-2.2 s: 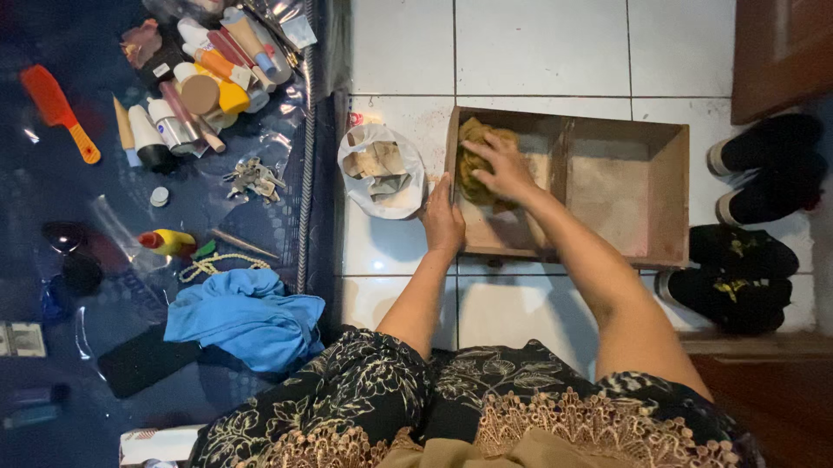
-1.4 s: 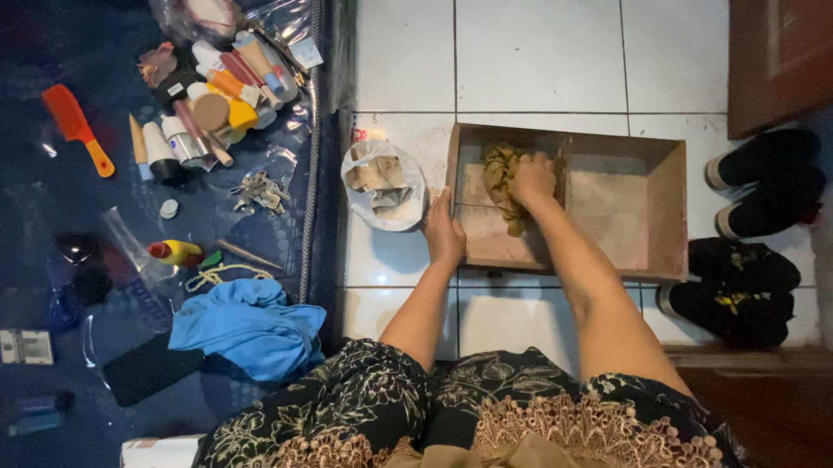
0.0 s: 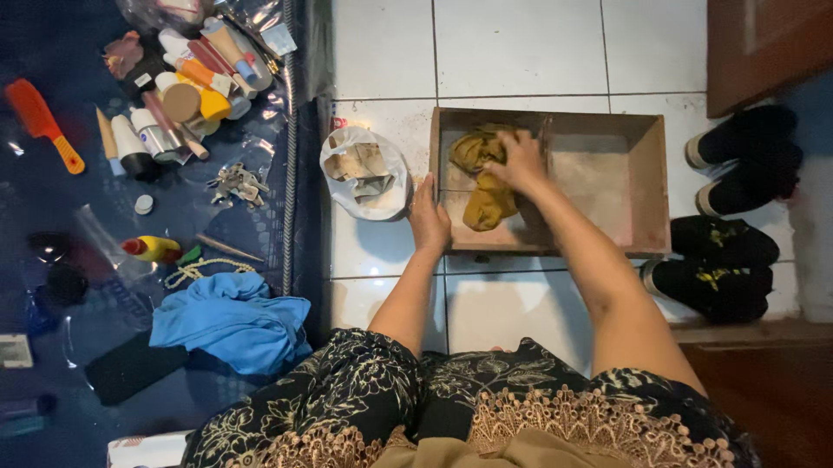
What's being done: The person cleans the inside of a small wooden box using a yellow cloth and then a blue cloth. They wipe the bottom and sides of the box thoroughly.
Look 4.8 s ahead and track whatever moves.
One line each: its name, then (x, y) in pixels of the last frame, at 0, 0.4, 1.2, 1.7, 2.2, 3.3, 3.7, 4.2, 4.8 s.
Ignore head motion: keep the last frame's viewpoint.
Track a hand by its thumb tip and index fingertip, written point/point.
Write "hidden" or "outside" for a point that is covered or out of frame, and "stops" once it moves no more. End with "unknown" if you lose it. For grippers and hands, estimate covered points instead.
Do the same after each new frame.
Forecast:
yellow cloth: (484, 175) (484, 173) (463, 174) (454, 142) (454, 193) (460, 193) (479, 189) (483, 193) (470, 190)
right hand: (486, 167)/(500, 132) (488, 181)/(492, 154) (473, 182)/(479, 149) (449, 170)/(447, 156) (450, 170)/(448, 150) (455, 148)/(451, 141) (486, 153)/(480, 143) (491, 161)/(507, 143) (468, 156)/(464, 142)

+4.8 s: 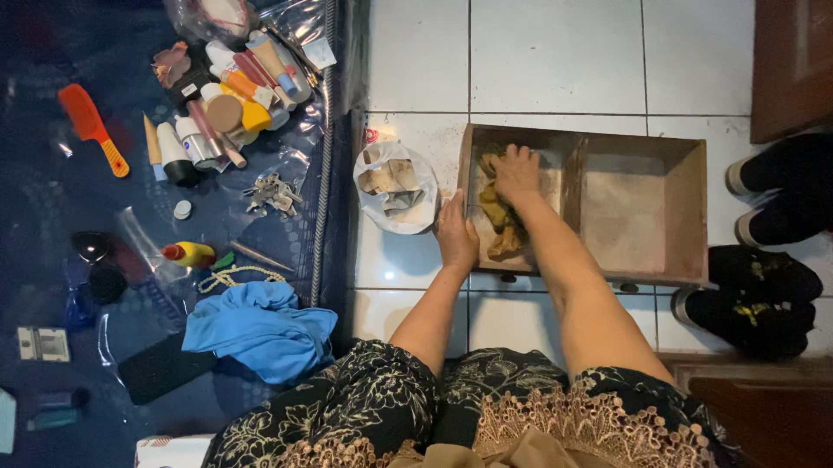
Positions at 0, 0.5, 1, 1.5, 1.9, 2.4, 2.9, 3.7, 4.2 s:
yellow cloth: (500, 211) (513, 210) (507, 210) (514, 207) (506, 208) (524, 197) (516, 202) (516, 209) (518, 234)
right hand: (500, 176)/(496, 162) (521, 179)/(521, 162) (510, 188)/(530, 163) (521, 167)/(551, 159) (508, 187)/(527, 166) (526, 176)/(568, 156) (523, 176)/(558, 158) (526, 170)/(542, 167) (528, 216)/(536, 216)

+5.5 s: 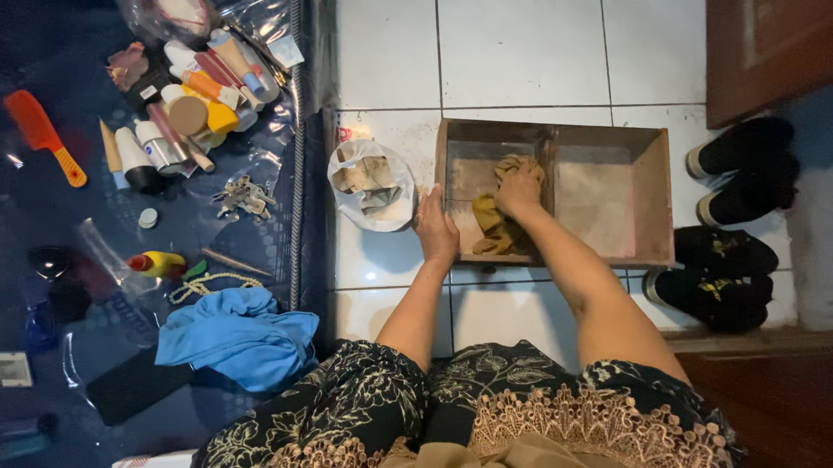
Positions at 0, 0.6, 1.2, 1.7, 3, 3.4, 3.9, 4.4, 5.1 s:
yellow cloth: (498, 211) (483, 206) (469, 181) (485, 230) (485, 235) (494, 227) (502, 223) (483, 220) (502, 184)
right hand: (496, 190)/(510, 174) (486, 193)/(497, 175) (449, 208)/(449, 181) (499, 246)/(474, 235) (482, 242)/(480, 225) (495, 219)/(492, 203) (456, 240)/(451, 224) (479, 240)/(470, 231) (486, 192)/(512, 154)

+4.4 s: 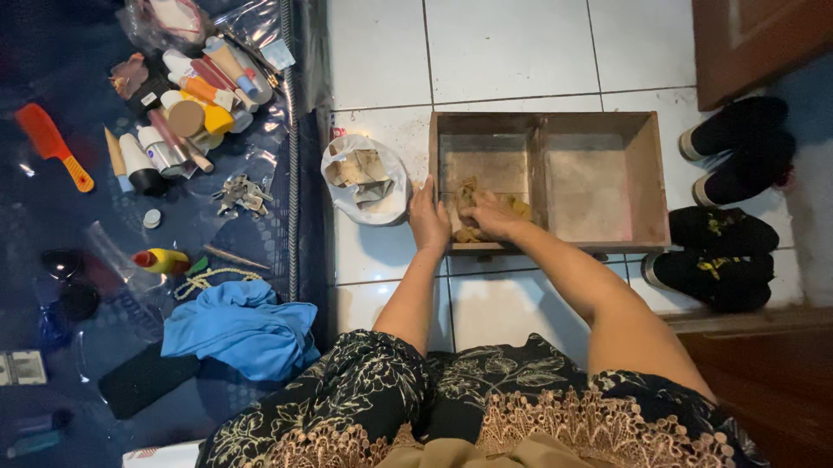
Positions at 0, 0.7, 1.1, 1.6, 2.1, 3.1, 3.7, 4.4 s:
yellow cloth: (479, 211) (496, 175) (491, 178) (491, 206) (508, 201) (497, 176) (461, 212) (490, 215)
left hand: (442, 205)/(428, 177) (441, 206)/(427, 176) (439, 206)/(425, 179) (439, 205)/(426, 179) (437, 205)/(424, 178) (472, 184)/(465, 173) (437, 203)/(429, 180) (436, 206)/(428, 185)
right hand: (475, 231)/(466, 223) (481, 183)/(505, 145) (483, 184)/(499, 149) (495, 210)/(500, 193) (514, 173)/(505, 174) (511, 180)/(500, 151) (460, 230)/(456, 204) (483, 236)/(489, 222)

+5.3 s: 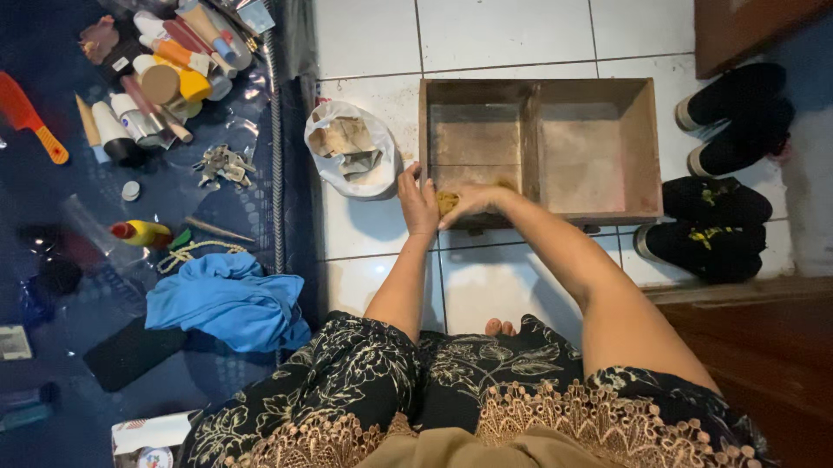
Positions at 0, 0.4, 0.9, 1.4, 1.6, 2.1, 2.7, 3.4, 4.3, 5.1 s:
yellow cloth: (452, 203) (461, 203) (545, 185) (676, 123) (675, 131) (578, 161) (545, 157) (539, 156) (550, 164) (524, 128)
wooden box with two compartments: (539, 152) (539, 152) (539, 152) (544, 147) (544, 148) (510, 169) (507, 171) stops
left hand: (429, 181)/(417, 164) (426, 183)/(417, 167) (429, 183)/(419, 159) (509, 223)/(514, 203) (504, 217)/(506, 213) (481, 238)/(482, 231) (533, 252)/(521, 220) (537, 254)/(523, 220) (535, 250)/(517, 240) (535, 245)/(516, 236)
right hand: (445, 230)/(438, 204) (469, 231)/(455, 203) (552, 196)/(547, 167) (696, 107)/(698, 93) (690, 115)/(690, 99) (580, 139)/(576, 131) (539, 199)/(511, 177) (538, 162)/(553, 133) (561, 169)/(567, 143) (542, 104)/(536, 84)

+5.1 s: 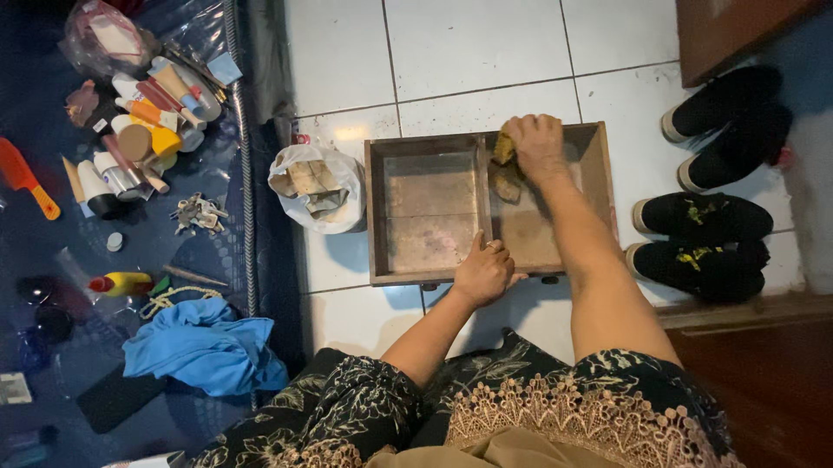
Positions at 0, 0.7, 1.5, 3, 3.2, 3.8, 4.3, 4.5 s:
yellow cloth: (506, 162) (546, 144) (546, 152) (569, 236) (566, 217) (571, 202) (560, 235) (526, 208)
left hand: (522, 277)/(504, 268) (522, 278)/(502, 270) (522, 280)/(501, 271) (530, 279)/(509, 270) (531, 282)/(508, 270) (529, 280)/(506, 271) (526, 280)/(508, 232) (516, 289)/(488, 219)
right hand: (521, 139)/(513, 121) (558, 146)/(577, 107) (574, 136)/(573, 113) (584, 241)/(590, 235) (590, 213)/(593, 189) (579, 225)/(585, 220) (556, 221)/(571, 205) (521, 181)/(528, 177)

